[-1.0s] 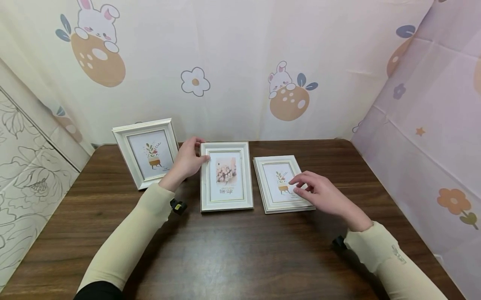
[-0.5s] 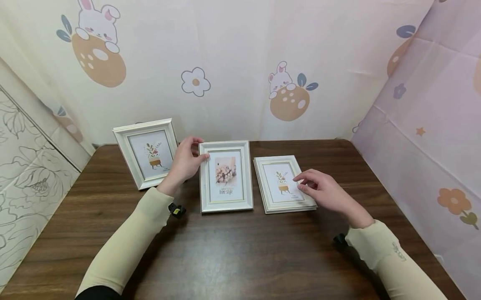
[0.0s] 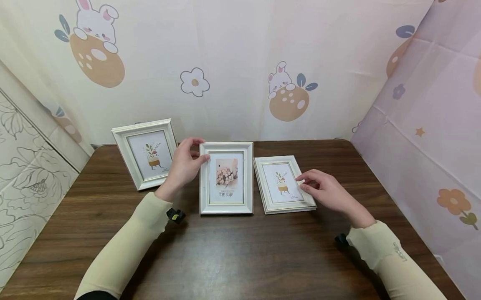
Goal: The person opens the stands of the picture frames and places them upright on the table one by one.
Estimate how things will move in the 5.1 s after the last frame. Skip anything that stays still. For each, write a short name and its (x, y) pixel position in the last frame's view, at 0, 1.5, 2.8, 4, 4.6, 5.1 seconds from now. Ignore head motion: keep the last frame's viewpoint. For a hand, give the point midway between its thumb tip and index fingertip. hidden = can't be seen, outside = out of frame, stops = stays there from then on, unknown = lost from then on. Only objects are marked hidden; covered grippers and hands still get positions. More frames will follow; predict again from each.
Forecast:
white picture frame with pink flower photo: (226, 178) (222, 181) (210, 196) (213, 199) stops
left hand: (213, 149) (204, 144) (205, 144) (210, 146) stops
right hand: (307, 184) (296, 194) (272, 207) (239, 201) (235, 202) (236, 203)

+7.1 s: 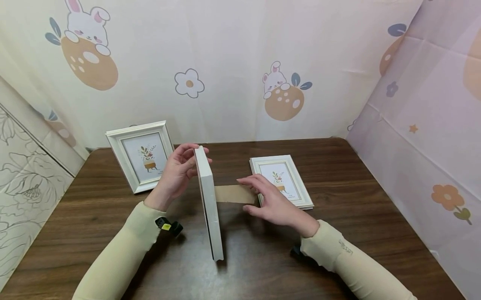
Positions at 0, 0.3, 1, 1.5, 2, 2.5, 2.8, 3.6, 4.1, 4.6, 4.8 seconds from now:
white picture frame with pink flower photo: (210, 203) (209, 197) (213, 189) (216, 184) (217, 175) (216, 166) (217, 161) (217, 157) stops
left hand: (205, 151) (201, 149) (194, 153) (194, 152) (196, 148) (197, 142) (199, 136) (199, 131) stops
right hand: (248, 195) (255, 193) (277, 185) (286, 180) (285, 182) (283, 193) (281, 201) stops

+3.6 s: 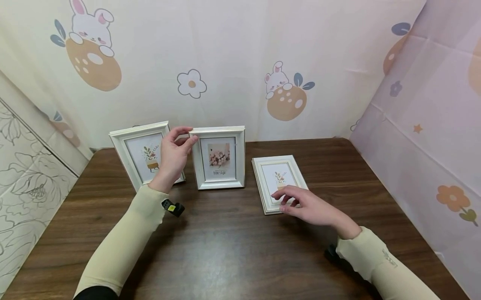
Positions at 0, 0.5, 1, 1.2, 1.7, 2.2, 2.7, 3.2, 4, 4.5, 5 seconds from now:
left hand: (202, 132) (200, 129) (200, 128) (200, 129) (203, 126) (200, 132) (210, 155) (219, 174) (217, 199) (208, 196) (197, 193)
right hand: (284, 204) (284, 204) (285, 203) (284, 203) (289, 201) (296, 196) (301, 188) (306, 178) (307, 162) (302, 155) (299, 158)

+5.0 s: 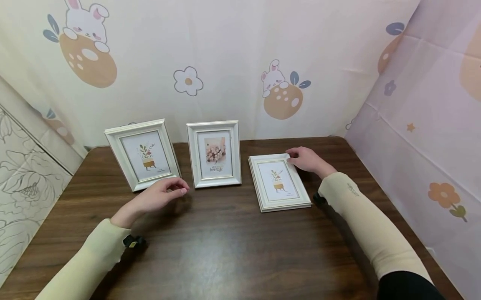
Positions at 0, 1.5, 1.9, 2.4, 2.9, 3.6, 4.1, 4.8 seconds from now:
white picture frame with potted plant print: (277, 181) (280, 180) (281, 177) (282, 175) (283, 175) (285, 175) stops
left hand: (194, 191) (199, 196) (198, 196) (185, 182) (181, 183) (192, 188) (200, 195) (198, 193)
right hand: (296, 156) (299, 156) (300, 151) (303, 147) (304, 146) (305, 144) (308, 143) (311, 143)

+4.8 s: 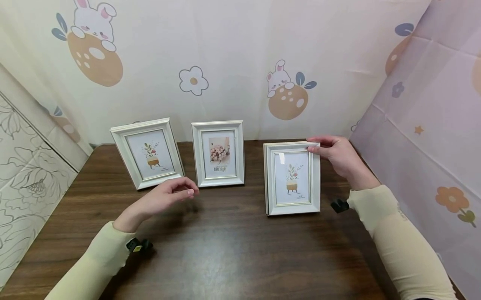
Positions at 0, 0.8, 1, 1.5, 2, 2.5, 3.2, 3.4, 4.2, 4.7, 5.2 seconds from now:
white picture frame with potted plant print: (292, 178) (291, 179) (292, 182) (292, 185) (293, 189) (297, 196) (306, 204) (301, 203) (298, 200) stops
left hand: (202, 193) (196, 184) (195, 182) (200, 183) (211, 190) (221, 195) (230, 200) (234, 203) (265, 218) (275, 233) (276, 235)
right hand: (316, 144) (319, 147) (319, 148) (321, 151) stops

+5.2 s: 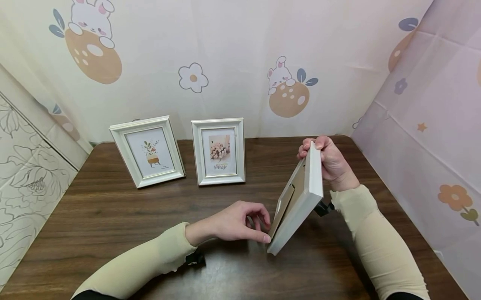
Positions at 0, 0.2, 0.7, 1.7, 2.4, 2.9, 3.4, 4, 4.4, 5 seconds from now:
white picture frame with potted plant print: (297, 197) (297, 197) (297, 198) (301, 201) (304, 199) (305, 196) (302, 185) (302, 166) (301, 156) (301, 153)
left hand: (276, 234) (277, 234) (277, 232) (263, 220) (258, 220) (251, 218) (240, 213) (227, 195) (226, 200) (231, 209)
right hand: (326, 151) (326, 151) (328, 153) (327, 156) (330, 154) (333, 155) (334, 152) (339, 134) (340, 128) (340, 126)

